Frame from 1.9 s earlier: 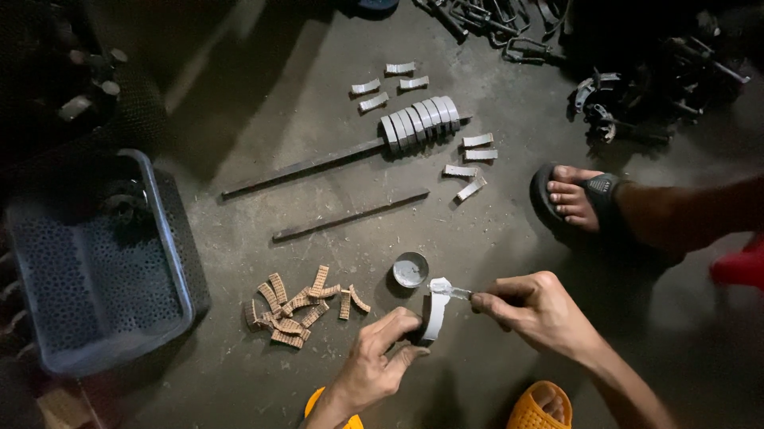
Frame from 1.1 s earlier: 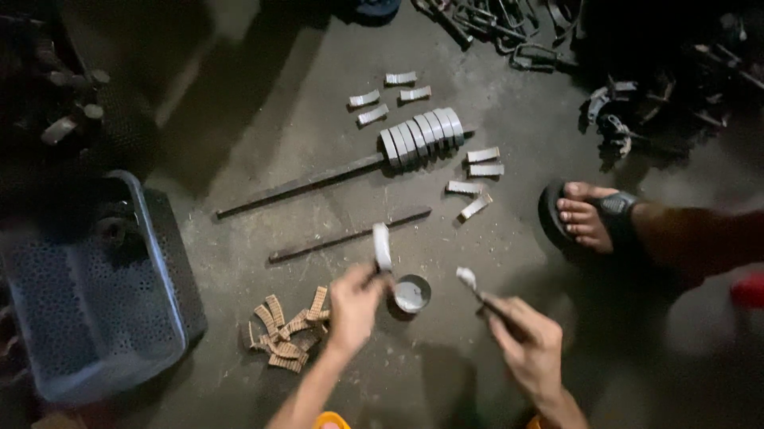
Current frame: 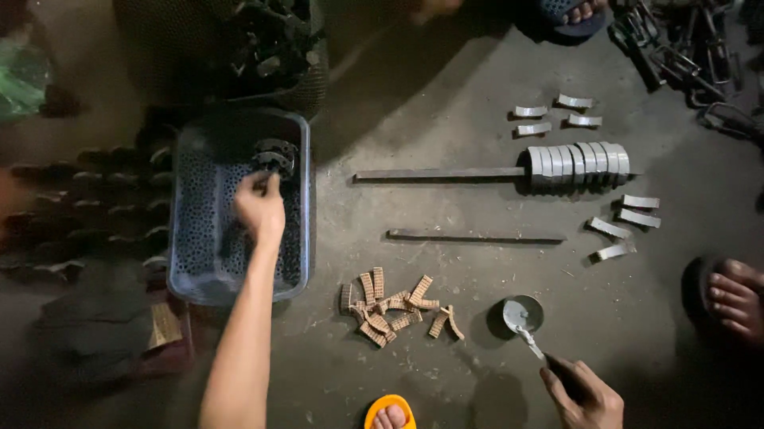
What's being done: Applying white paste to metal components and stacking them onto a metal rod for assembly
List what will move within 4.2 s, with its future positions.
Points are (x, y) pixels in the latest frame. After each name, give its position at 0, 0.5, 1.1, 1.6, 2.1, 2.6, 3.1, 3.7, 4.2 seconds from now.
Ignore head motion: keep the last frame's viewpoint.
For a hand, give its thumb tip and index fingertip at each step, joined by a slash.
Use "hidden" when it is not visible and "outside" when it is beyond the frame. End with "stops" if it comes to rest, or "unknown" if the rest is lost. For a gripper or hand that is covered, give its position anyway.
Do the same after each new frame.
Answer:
small paste spatula with dark handle: (543, 356) (567, 357) (602, 391) (597, 382) (595, 413) (599, 404) (602, 400) (623, 346) (545, 394)
curved metal clutch shoe: (270, 163) (292, 201) (557, 362) (575, 378) (586, 387) (591, 414) outside (557, 338) (529, 168)
left hand: (275, 181)/(267, 178) (294, 225)/(292, 224) (533, 397)/(535, 369) (547, 413)/(546, 390) (556, 422)/(547, 395) outside/(548, 412) outside/(546, 425) (523, 373)/(531, 345) (517, 195)/(515, 181)
right hand: (546, 377)/(549, 361) (567, 377)/(573, 361) (619, 414)/(602, 413) (604, 402)/(591, 390) outside/(598, 426) (610, 422)/(606, 425) (610, 417)/(601, 425) (624, 370)/(628, 341) (552, 414)/(549, 397)

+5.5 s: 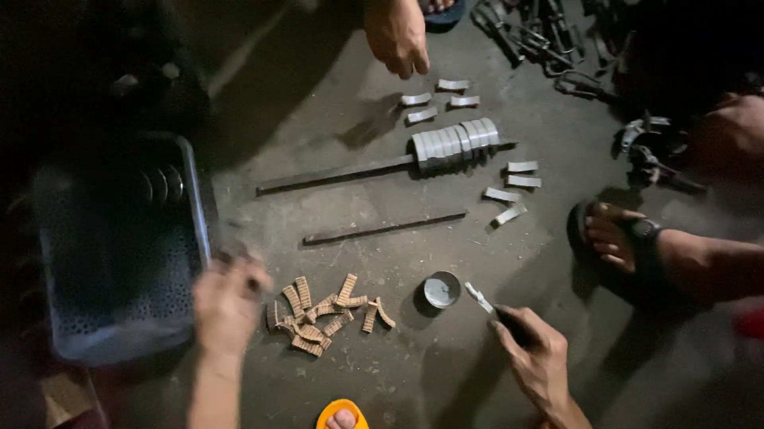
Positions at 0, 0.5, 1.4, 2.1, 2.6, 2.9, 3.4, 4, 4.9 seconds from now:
small paste spatula with dark handle: (493, 312) (495, 343) (499, 347) (505, 328) (520, 323) (474, 368) (481, 313) (474, 319) (506, 339)
curved metal clutch shoe: (236, 250) (453, 312) (463, 316) (474, 346) (403, 227) (410, 152) stops
curved metal clutch shoe: hidden (149, 188) (149, 188) (149, 188) (149, 188) (149, 188) (149, 188) (149, 186) (472, 307)
left hand: (243, 265)/(244, 246) (462, 357)/(457, 334) (466, 366)/(462, 348) (452, 380)/(465, 360) (402, 256)/(409, 239) (407, 175)/(401, 160) (241, 217)/(240, 205) (178, 206)/(163, 191) (474, 355)/(472, 330)
right hand: (494, 328)/(495, 313) (502, 357)/(491, 359) (509, 366)/(504, 366) (511, 339)/(509, 351) (528, 340)/(519, 334) (480, 381)/(475, 379) (490, 330)/(484, 337) (477, 338)/(477, 324) (511, 351)/(502, 359)

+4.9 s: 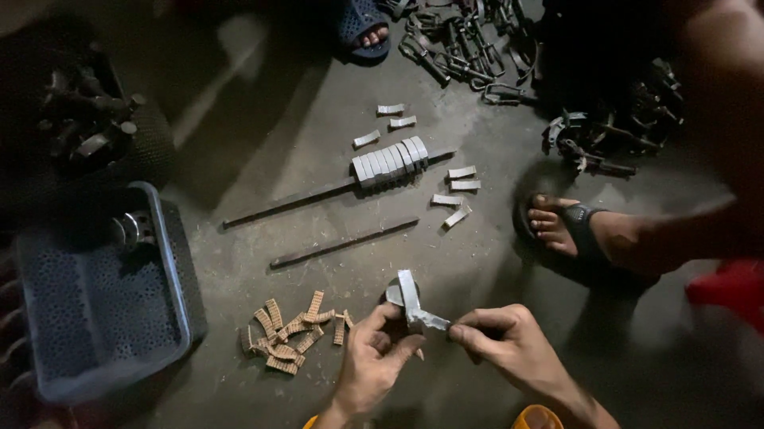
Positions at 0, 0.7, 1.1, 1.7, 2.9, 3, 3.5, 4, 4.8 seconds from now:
small paste spatula with dark handle: (449, 325) (456, 336) (453, 329) (463, 320) (450, 344) (450, 337) (434, 336) (456, 297) (450, 315)
curved metal clutch shoe: (409, 298) (405, 306) (415, 308) (429, 335) (348, 172) stops
curved metal clutch shoe: hidden hidden hidden hidden hidden hidden (94, 240) (331, 282) (411, 311)
left hand: (422, 344)/(417, 321) (418, 347)/(413, 328) (426, 353)/(411, 335) (416, 373)/(420, 350) (305, 225)/(303, 216) (234, 246)/(231, 240) (125, 262)/(108, 251) (342, 319)/(341, 305) (423, 353)/(417, 334)
right hand: (453, 335)/(448, 344) (465, 348)/(463, 343) (462, 344)/(458, 341) (468, 329)/(468, 338) (458, 354)/(456, 359) (460, 346)/(457, 348) (439, 347)/(440, 341) (460, 309)/(455, 290) (458, 328)/(455, 330)

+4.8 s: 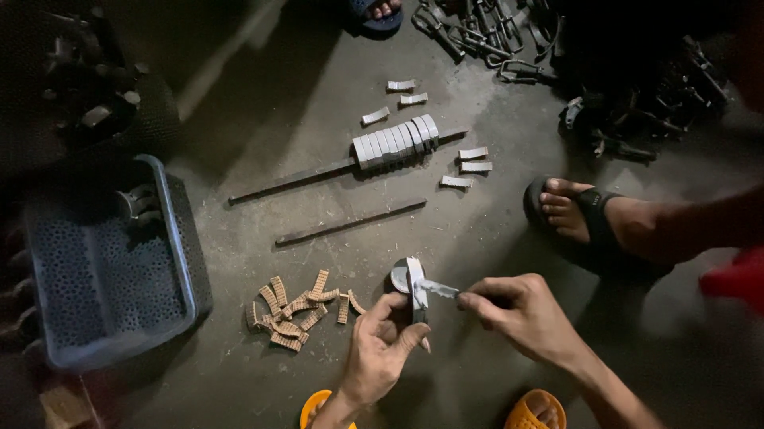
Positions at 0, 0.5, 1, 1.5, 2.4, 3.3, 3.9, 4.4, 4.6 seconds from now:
small paste spatula with dark handle: (456, 294) (457, 313) (463, 301) (473, 297) (454, 341) (442, 288) (460, 288) (452, 290) (462, 296)
curved metal clutch shoe: (417, 288) (418, 287) (428, 302) (436, 316) (335, 154) (348, 149) stops
curved metal clutch shoe: hidden hidden hidden hidden (99, 215) (107, 213) (398, 267) (413, 273) (406, 269)
left hand: (427, 331)/(421, 312) (429, 333)/(418, 315) (429, 343)/(426, 327) (432, 354)/(428, 334) (340, 182)/(337, 172) (109, 230)/(110, 222) (409, 312)/(408, 290) (424, 319)/(418, 297) (419, 315)/(413, 299)
right hand: (464, 307)/(460, 310) (466, 327)/(465, 326) (470, 314)/(468, 316) (486, 299)/(483, 311) (458, 349)/(456, 357) (447, 304)/(449, 294) (469, 295)/(463, 306) (458, 300)/(456, 307) (471, 309)/(469, 311)

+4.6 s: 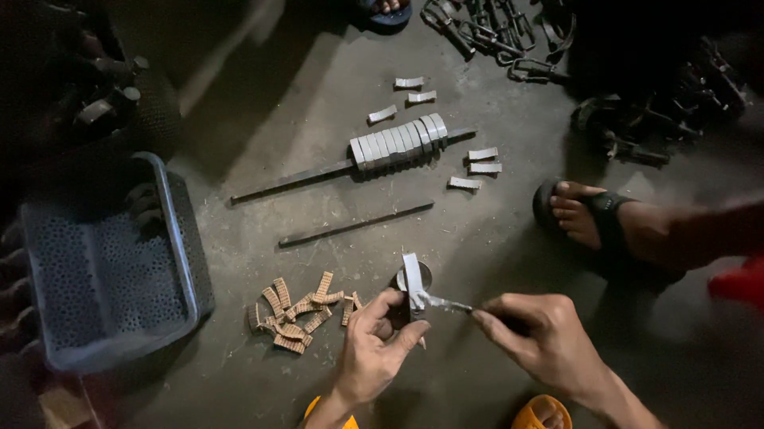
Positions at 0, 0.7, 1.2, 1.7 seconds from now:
small paste spatula with dark handle: (469, 310) (465, 308) (478, 305) (486, 330)
curved metal clutch shoe: (413, 284) (429, 302) (443, 324) (333, 197)
left hand: (425, 329)/(419, 312) (427, 344)/(423, 325) (431, 359)/(430, 339) (341, 223)/(342, 212)
right hand: (478, 324)/(476, 325) (474, 323)/(471, 321) (484, 312)/(482, 322) (495, 337)/(487, 341)

